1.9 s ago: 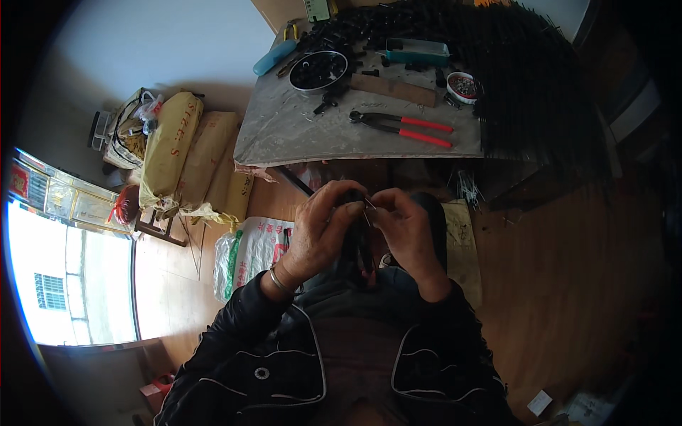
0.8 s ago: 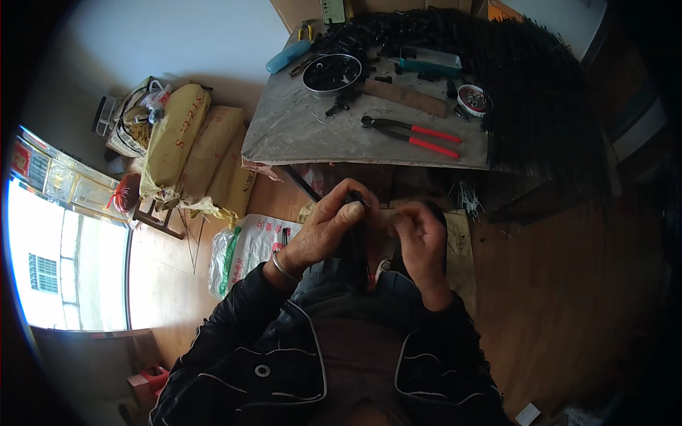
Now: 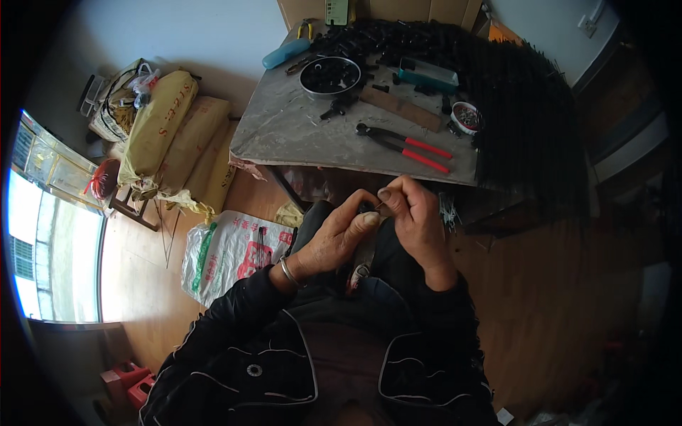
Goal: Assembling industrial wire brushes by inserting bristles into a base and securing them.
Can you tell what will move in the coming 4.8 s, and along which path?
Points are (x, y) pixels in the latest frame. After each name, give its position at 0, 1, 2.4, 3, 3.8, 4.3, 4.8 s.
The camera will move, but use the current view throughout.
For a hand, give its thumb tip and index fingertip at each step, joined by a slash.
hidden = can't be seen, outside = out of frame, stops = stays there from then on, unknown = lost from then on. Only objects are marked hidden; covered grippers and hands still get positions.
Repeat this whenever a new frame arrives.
red-handled pincers: (405, 146) (417, 164) (385, 239) (385, 262) (374, 273) (407, 197) (467, 115)
bundle of black rods with plastic hub: (354, 250) (312, 261) (320, 251) (326, 272) (328, 265) (322, 245) (318, 231)
left hand: (373, 217)/(376, 214) (319, 174)/(350, 204) (322, 183)/(355, 215) (339, 188)/(363, 221) (338, 186)/(363, 226) (334, 175)/(354, 219) (327, 173)/(349, 213)
right hand: (384, 191)/(391, 199) (406, 188)/(422, 176) (385, 269)/(391, 260) (386, 276)/(377, 280) (370, 269)/(371, 294) (412, 199)/(412, 197) (461, 116)/(468, 116)

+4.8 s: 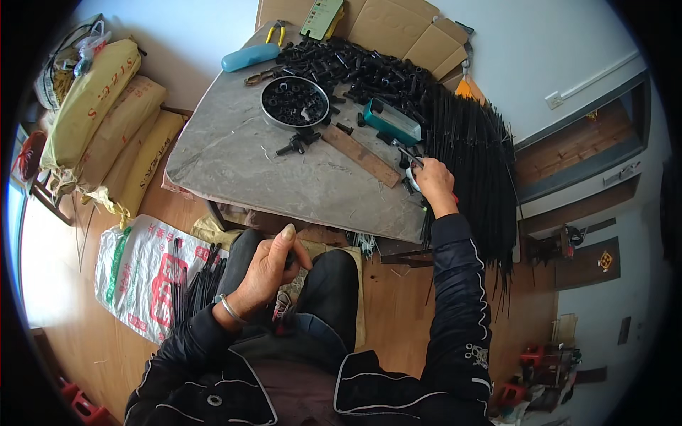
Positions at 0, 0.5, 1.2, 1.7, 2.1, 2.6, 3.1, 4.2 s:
red-handled pincers: (422, 168) (444, 162) (347, 258) (345, 264) (347, 266) (348, 265) (348, 262) (349, 270)
bundle of black rods with plastic hub: (273, 290) (279, 296) (283, 324) (286, 325) (289, 326) (290, 322) stops
left hand: (287, 227)/(304, 269) (297, 244)/(324, 272) (305, 275)/(318, 245) (299, 273)/(319, 262) (307, 281)/(329, 264) stops
right hand: (416, 167)/(421, 167) (432, 165)/(435, 168) (326, 252)/(320, 256) (331, 259)/(322, 273) (327, 277)/(322, 279) (326, 275)/(316, 273) (326, 271)/(318, 271) (328, 269)/(316, 273)

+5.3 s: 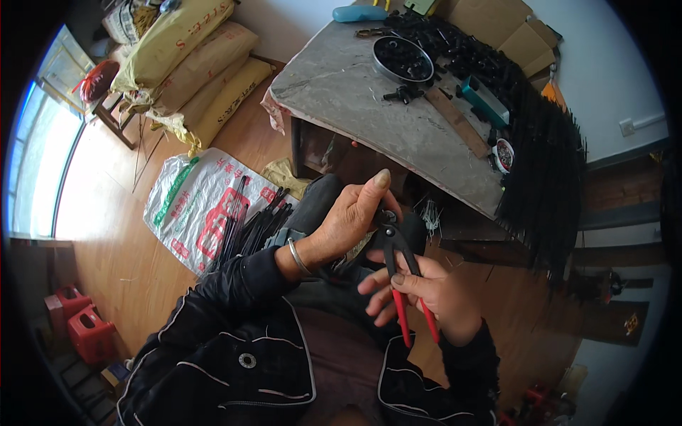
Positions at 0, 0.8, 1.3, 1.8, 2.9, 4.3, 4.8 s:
red-handled pincers: (404, 275) (429, 270) (438, 171) (451, 161) stops
bundle of black rods with plastic hub: (341, 261) (351, 258) (356, 122) (249, 221) hidden hidden hidden
bunch of thin black rods: hidden hidden hidden hidden (587, 89) (489, 48) (458, 45)
left hand: (384, 173)/(396, 222) (400, 182)/(402, 221) (267, 13)/(312, 11) (236, 162)/(235, 157) (385, 184)/(395, 189) (504, 1)/(510, 32) (474, 8)/(481, 18)
right hand: (395, 271)/(376, 258) (412, 273)/(405, 268) (417, 175)/(433, 172) (488, 132)/(495, 136) (581, 120)/(585, 122) (450, 137)/(434, 137) (540, 192)/(520, 170)

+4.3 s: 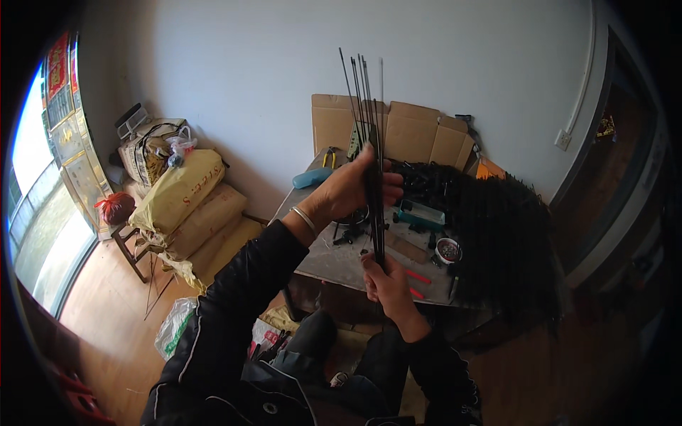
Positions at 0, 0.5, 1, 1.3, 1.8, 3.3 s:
bunch of thin black rods: (374, 186) (364, 190) (373, 196) (381, 200) (393, 223) (377, 213)
left hand: (370, 148)/(389, 164) (366, 157)/(375, 160) (383, 179)/(389, 174) (394, 191)/(396, 193) (409, 206)/(411, 221) (375, 230)/(394, 234)
right hand: (368, 258)/(361, 262) (449, 265)/(433, 258) (509, 197)/(513, 197) (469, 193)/(467, 193) (428, 162)/(403, 172) (366, 245)/(363, 220)

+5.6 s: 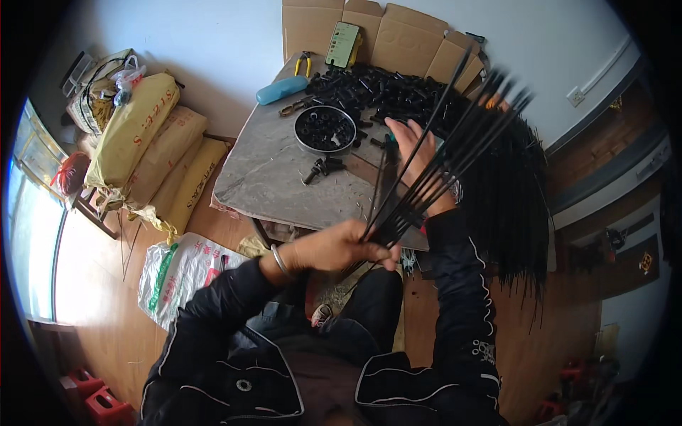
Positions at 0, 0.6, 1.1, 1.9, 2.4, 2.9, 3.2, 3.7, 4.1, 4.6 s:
bunch of thin black rods: (403, 211) (369, 228) (368, 227) (380, 209) (381, 198) (381, 203) (385, 202) (388, 193) stops
left hand: (387, 259)/(396, 259) (366, 264)/(373, 265) (365, 255)/(369, 254) (410, 199)/(419, 189) (405, 193)/(415, 187) (406, 203)/(417, 194) (408, 204)/(420, 195) (409, 187)/(421, 174) (410, 189)/(421, 178) (408, 192)/(419, 181)
right hand: (391, 156)/(390, 129) (385, 187)/(369, 174) (381, 193)/(367, 183) (366, 225)/(365, 215) (390, 193)/(385, 177) (401, 137)/(401, 135) (410, 135)/(411, 135) (411, 137)/(412, 134) (413, 129)/(415, 129) (449, 163)/(447, 160)

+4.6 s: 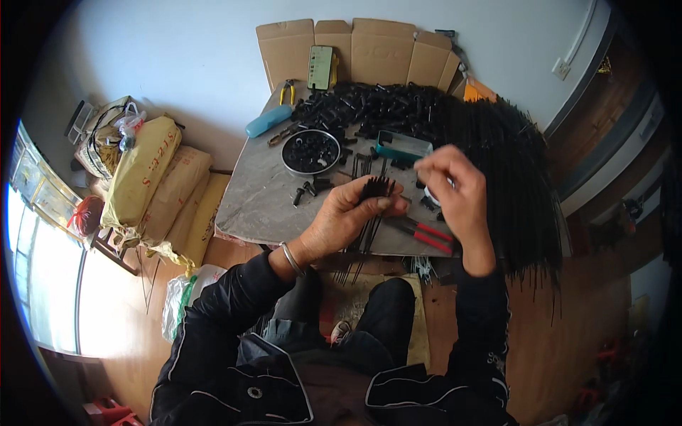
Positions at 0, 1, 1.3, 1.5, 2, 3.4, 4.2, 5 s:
short thin metal wire: (443, 178) (410, 197) (410, 194) (408, 195) (407, 200) hidden hidden hidden
left hand: (386, 201)/(397, 188) (393, 207)/(406, 197) (395, 207)/(408, 198) (396, 207)/(408, 199) (398, 213)/(410, 206) (389, 228)/(395, 201) (385, 232)/(375, 210) (366, 256)/(370, 206)
right hand: (424, 166)/(421, 164) (413, 194)/(419, 190) (420, 190)/(424, 189) (419, 191)/(424, 188) (416, 199)/(419, 195) (390, 195)/(400, 185) (375, 194)/(395, 183) (387, 153)/(391, 149)

